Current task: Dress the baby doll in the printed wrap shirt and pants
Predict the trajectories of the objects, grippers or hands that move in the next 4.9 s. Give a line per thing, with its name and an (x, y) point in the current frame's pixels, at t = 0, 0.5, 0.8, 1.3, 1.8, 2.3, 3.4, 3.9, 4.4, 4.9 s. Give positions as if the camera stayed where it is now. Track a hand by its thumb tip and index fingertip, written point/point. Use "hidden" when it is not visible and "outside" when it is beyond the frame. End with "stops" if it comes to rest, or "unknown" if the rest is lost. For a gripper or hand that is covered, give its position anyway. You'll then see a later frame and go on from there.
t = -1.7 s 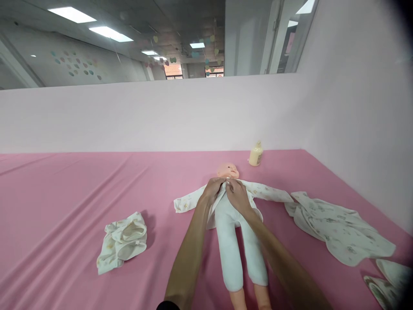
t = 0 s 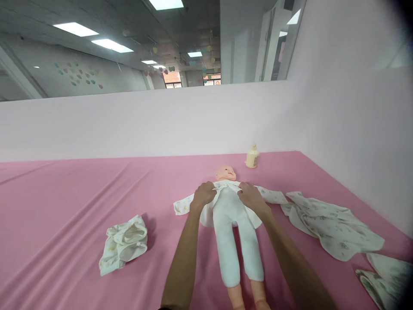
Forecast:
white printed baby shirt: (226, 189) (229, 188) (231, 191) (235, 197) (235, 197) (233, 198) stops
left hand: (214, 194)/(213, 194) (220, 187)/(214, 191) (226, 187)/(220, 193) (229, 186)/(232, 192) (228, 187)/(229, 193) (230, 185)/(226, 189) stops
right hand: (243, 191)/(240, 194) (246, 192)/(249, 193) (239, 189)/(246, 192) (235, 185)/(241, 191) (235, 184)/(236, 190) (231, 181)/(228, 183) (228, 184)/(224, 184) (231, 185)/(226, 185) (231, 187)/(226, 189) (232, 186)/(227, 186)

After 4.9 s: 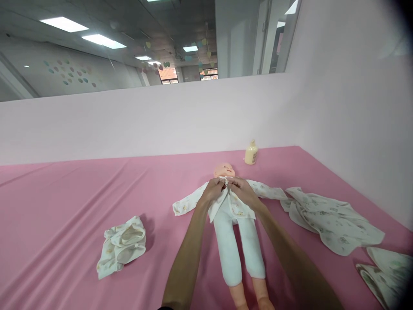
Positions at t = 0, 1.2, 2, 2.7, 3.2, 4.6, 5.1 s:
left hand: (225, 182)/(224, 188) (223, 188)/(215, 192) (227, 188)/(221, 194) (233, 187)/(233, 194) (233, 186)/(234, 193) (227, 188)/(225, 194) (227, 186)/(226, 192)
right hand: (230, 184)/(226, 184) (237, 192)/(235, 192) (242, 193)/(249, 194) (238, 187)/(246, 191) (238, 186)/(236, 191) (230, 186)/(225, 184) (230, 186)/(224, 181)

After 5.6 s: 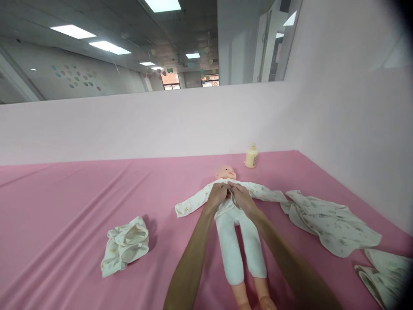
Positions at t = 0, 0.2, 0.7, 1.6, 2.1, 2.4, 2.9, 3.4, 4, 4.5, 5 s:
left hand: (229, 187)/(229, 192) (229, 187)/(230, 192) (229, 187)/(230, 192) (230, 186)/(230, 190) (229, 189)/(229, 194) (228, 188)/(225, 193) (227, 188)/(224, 193) (224, 213)/(228, 201) (207, 224)/(209, 227) (221, 230)/(227, 224) (207, 237)/(209, 227)

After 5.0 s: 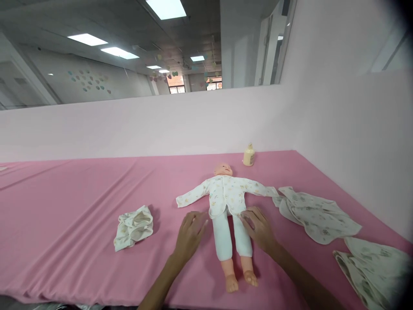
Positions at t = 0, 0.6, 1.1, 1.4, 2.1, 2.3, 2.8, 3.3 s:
white printed baby pants: (134, 227) (131, 224) (205, 231) (207, 253) (210, 252) (204, 254) (202, 270) (198, 257)
left hand: (202, 221)/(204, 214) (129, 234)/(130, 229) (197, 236)/(198, 232) (178, 228)/(176, 225) (207, 255)/(200, 252) (202, 251)/(191, 249) (212, 248)/(202, 237) (219, 230)/(214, 230)
right hand: (244, 218)/(241, 217) (247, 224)/(244, 223) (205, 255)/(205, 244) (230, 230)/(230, 236) (227, 240)/(229, 251) (235, 231)/(244, 247) (217, 261)/(219, 260) (224, 245)/(225, 232)

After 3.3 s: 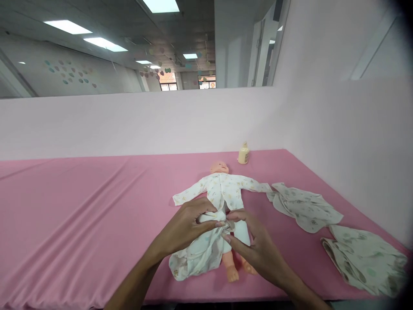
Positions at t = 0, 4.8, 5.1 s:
white printed baby pants: (203, 248) (237, 237) (231, 239)
left hand: (223, 222)/(217, 222) (238, 246)/(247, 241) (238, 250)/(241, 236)
right hand: (228, 236)/(228, 224) (234, 227)/(239, 235) (228, 262)/(227, 257)

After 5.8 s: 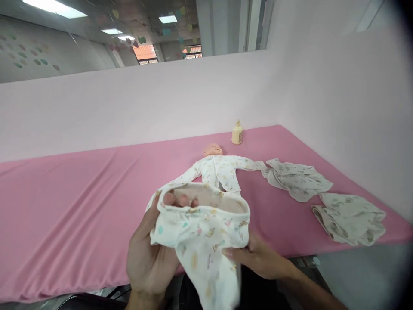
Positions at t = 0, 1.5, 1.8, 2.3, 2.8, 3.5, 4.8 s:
white printed baby pants: (203, 237) (220, 266) (217, 264) (215, 252) (212, 245) (210, 241) (208, 238)
baby doll: (219, 177) (217, 185) (216, 186) (217, 186) (218, 186) (216, 186) hidden
left hand: (161, 202)/(165, 205) (201, 244)/(213, 231) (201, 241)/(215, 227) (202, 227)/(211, 217) (207, 227)/(213, 217) (223, 238)/(223, 227) unknown
right hand: (229, 253)/(214, 239) (215, 203)/(217, 199) (214, 205)/(219, 198) (210, 225)/(214, 234) (211, 272)/(204, 247) (224, 247)/(215, 237) (219, 236)/(221, 235)

